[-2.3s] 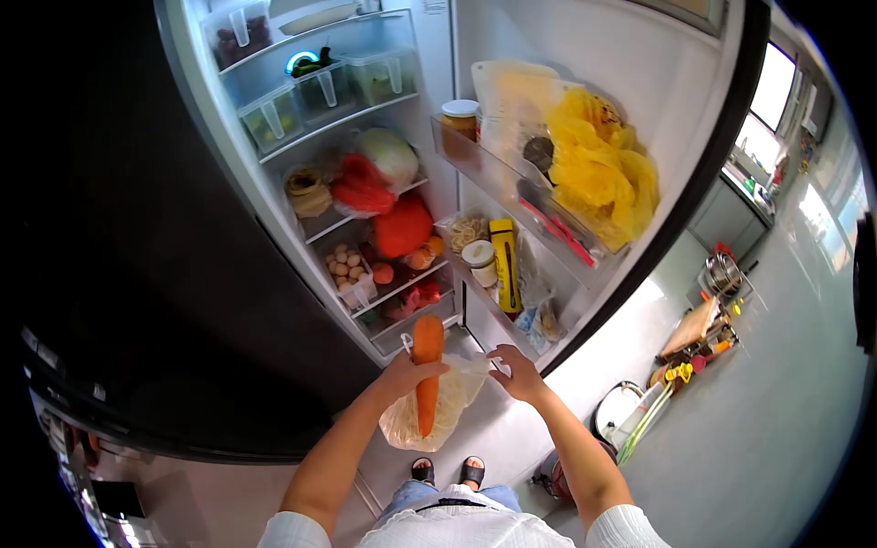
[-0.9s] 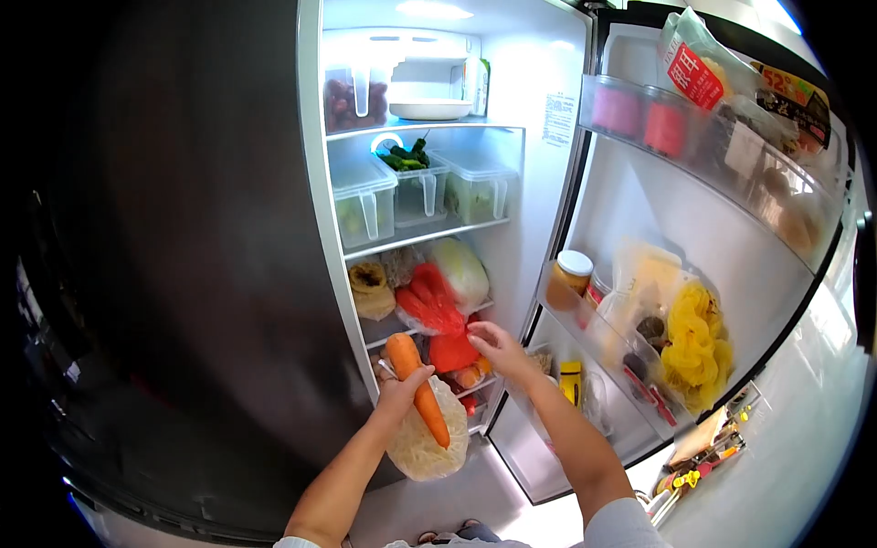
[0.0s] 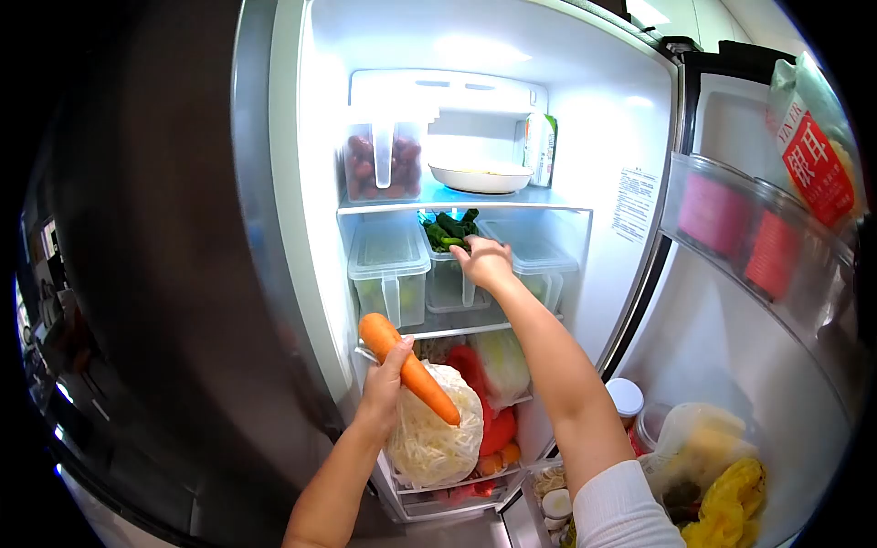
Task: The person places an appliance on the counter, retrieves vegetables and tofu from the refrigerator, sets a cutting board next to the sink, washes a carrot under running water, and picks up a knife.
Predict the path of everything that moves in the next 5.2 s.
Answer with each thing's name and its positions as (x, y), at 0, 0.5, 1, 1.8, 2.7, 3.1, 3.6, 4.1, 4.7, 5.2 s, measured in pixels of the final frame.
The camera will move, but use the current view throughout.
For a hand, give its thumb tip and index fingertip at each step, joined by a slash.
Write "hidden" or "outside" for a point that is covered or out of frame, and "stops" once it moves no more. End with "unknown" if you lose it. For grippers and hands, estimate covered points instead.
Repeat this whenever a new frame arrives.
orange carrot: (408, 367) (412, 331) (418, 331) (419, 344) (432, 511) outside outside outside outside (595, 537)
clear plastic bag of pale sprouts: (434, 430) (440, 389) (444, 389) (443, 403) outside outside outside outside outside outside
bunch of green chili peppers: (451, 230) (444, 232) (444, 233) (484, 234) (522, 514) outside outside outside (437, 521) (656, 528)
refrigerator door with shelves: (733, 322) (733, 322) (733, 322) (733, 322) (733, 322) (733, 322) (668, 546) (483, 491) (497, 416) (569, 429)
left hand: (406, 338)/(410, 347) (405, 307)/(407, 314) (414, 309)/(414, 312) (415, 319)/(418, 325) (436, 497)/(437, 494) outside outside outside outside (613, 527)/(603, 525)
right hand: (454, 249)/(468, 242) (440, 242)/(450, 226) (438, 246)/(453, 233) (471, 238)/(476, 226) (524, 507)/(531, 486) outside outside outside (422, 518)/(422, 497) (663, 517)/(659, 507)

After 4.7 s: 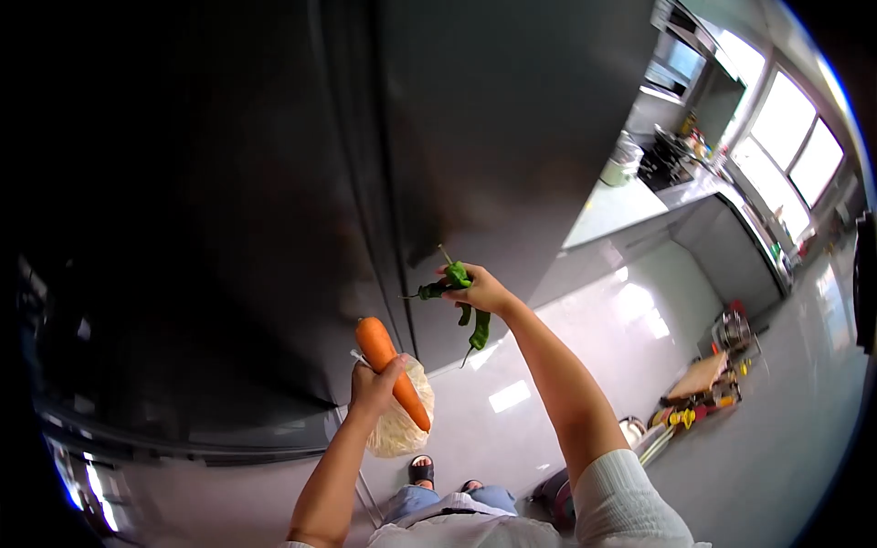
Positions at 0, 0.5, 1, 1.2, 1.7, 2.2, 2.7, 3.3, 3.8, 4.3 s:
orange carrot: (392, 373) (643, 295) (741, 246) (751, 235) (763, 207) (753, 185) (744, 166) (724, 159) stops
clear plastic bag of pale sprouts: (397, 416) (617, 336) (724, 270) (734, 254) (754, 220) (746, 195) (739, 173) (719, 166) (714, 162) (713, 162)
bunch of green chili peppers: (460, 297) (658, 306) (727, 278) (739, 271) (760, 243) (750, 211) (740, 192) (723, 182) (715, 182) (714, 178)
refrigerator door with shelves: (500, 164) (569, 175) (569, 175) hidden hidden hidden hidden hidden hidden hidden
left hand: (403, 356)/(396, 361) (628, 288)/(617, 291) (729, 249)/(722, 254) (741, 242)/(735, 246) (757, 212)/(753, 214) (748, 190)/(744, 191) (740, 171)/(737, 171) (720, 166)/(716, 165) stops
right hand: (445, 296)/(439, 273) (667, 291)/(659, 284) (735, 268)/(730, 266) (746, 262)/(742, 261) (765, 235)/(761, 235) (754, 204)/(751, 204) (743, 186)/(739, 186) (725, 176)/(722, 176) (716, 175)/(714, 176) (715, 174)/(716, 172)

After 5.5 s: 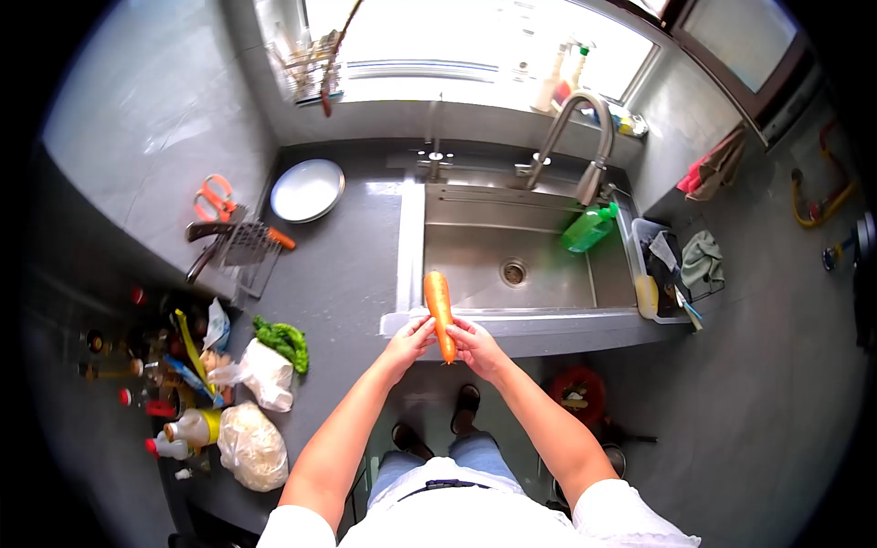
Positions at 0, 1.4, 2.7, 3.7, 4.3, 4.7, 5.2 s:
orange carrot: (440, 315) (478, 275) stops
wooden cutting board: outside outside outside outside outside (621, 484) (572, 461)
left hand: (431, 320)/(433, 316) (627, 407)/(631, 397) outside outside outside outside/(463, 526) (504, 513)/(498, 502)
right hand: (450, 326)/(440, 318) (625, 439)/(632, 435) outside outside outside (659, 542)/(661, 529) (601, 493)/(604, 465)

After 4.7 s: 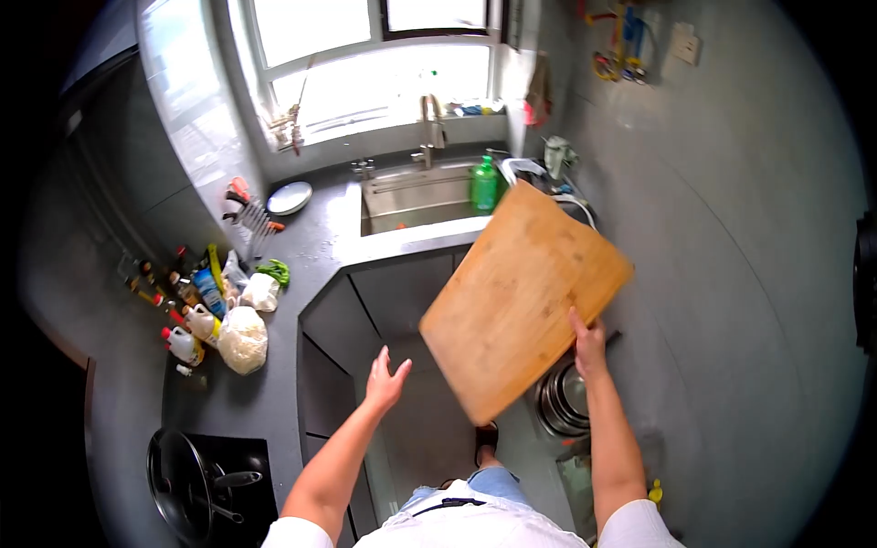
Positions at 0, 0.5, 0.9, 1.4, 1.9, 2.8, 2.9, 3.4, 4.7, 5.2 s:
wooden cutting board: (525, 297) (450, 263) (382, 240) (350, 242) (345, 246) stops
small white bag of tofu: (260, 292) (260, 292) (260, 292) (260, 292) (260, 292) (264, 293) (260, 282) (285, 220) (303, 225) (303, 225)
left hand: (409, 364)/(384, 348) (378, 262)/(380, 269) (316, 245)/(313, 257) (284, 249)/(278, 239) (275, 260)/(267, 243) (250, 282)/(246, 286) (244, 270)/(242, 271) (272, 209)/(271, 207) (382, 197)/(383, 189) (391, 189)/(391, 187)
right hand: (573, 310)/(572, 302) (426, 217)/(430, 210) (332, 206)/(347, 199) (309, 210)/(322, 212) (304, 219)/(317, 217) (278, 253)/(276, 252) (282, 244)/(280, 242) (320, 218)/(321, 218) (392, 203)/(397, 203) (409, 210)/(415, 209)

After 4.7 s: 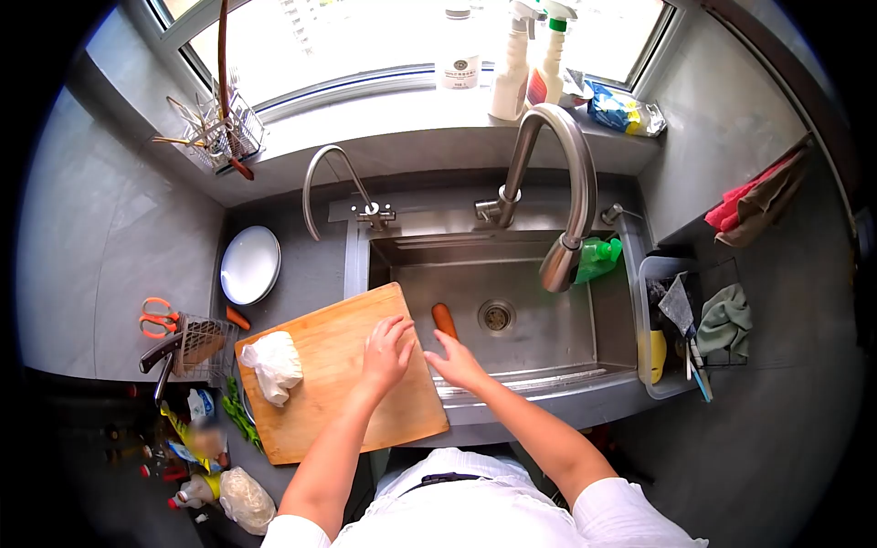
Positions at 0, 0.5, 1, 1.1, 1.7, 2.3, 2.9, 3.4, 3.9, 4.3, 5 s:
orange carrot: (445, 326) (445, 326) (445, 327) (445, 315) (420, 294) (539, 329) (557, 329) (540, 319) (561, 331) (565, 321) (553, 340)
left hand: (408, 345)/(409, 325) (425, 304)/(425, 285) (412, 300)/(413, 284) (425, 300)/(417, 282) (421, 274)/(417, 273) (523, 293)/(530, 303) (538, 292)/(543, 302) (543, 314)/(531, 311) (529, 313)/(530, 313) (542, 320)/(549, 329) (531, 331)/(546, 348)
right hand: (426, 351)/(436, 329) (456, 323)/(466, 309) (442, 344)/(448, 343) (447, 338)/(446, 336) (451, 246)/(483, 213) (539, 348)/(531, 352) (547, 352)/(545, 353) (534, 359)/(540, 357) (567, 325)/(567, 332) (553, 312)/(554, 304) (549, 306)/(531, 313)

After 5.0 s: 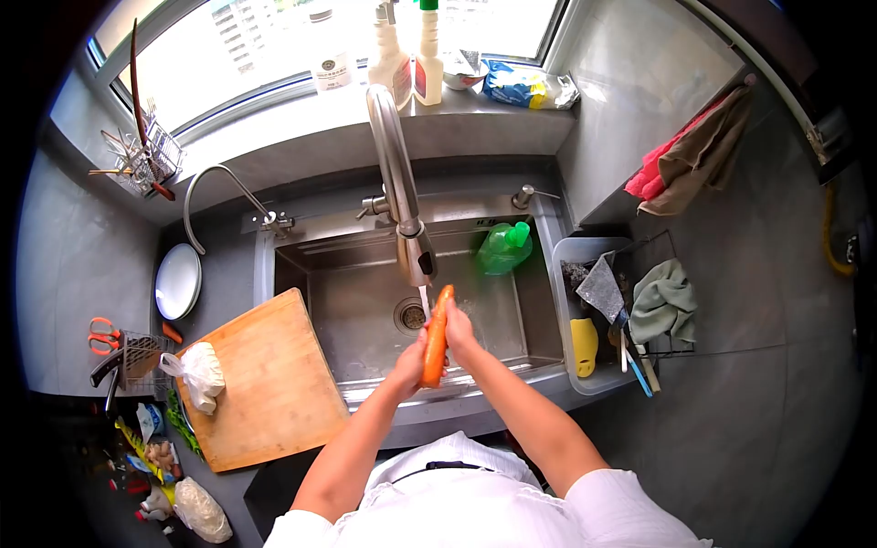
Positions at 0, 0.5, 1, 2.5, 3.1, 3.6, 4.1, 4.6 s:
orange carrot: (437, 337) (435, 332) (434, 332) (431, 327) (431, 327) (438, 327) (442, 320) (440, 319)
left hand: (423, 328)/(445, 346) (417, 325)/(444, 340) (418, 326)/(444, 336) (414, 321)/(441, 333) (412, 319)/(439, 326) (426, 334)/(439, 325) (427, 330)/(436, 315) (426, 327)/(436, 316)
right hand: (448, 300)/(430, 309) (449, 308)/(428, 307) (446, 309)/(427, 305) (435, 346)/(437, 311) (436, 337)/(436, 309) (449, 317)/(436, 310) (451, 307)/(439, 301) (450, 307)/(439, 299)

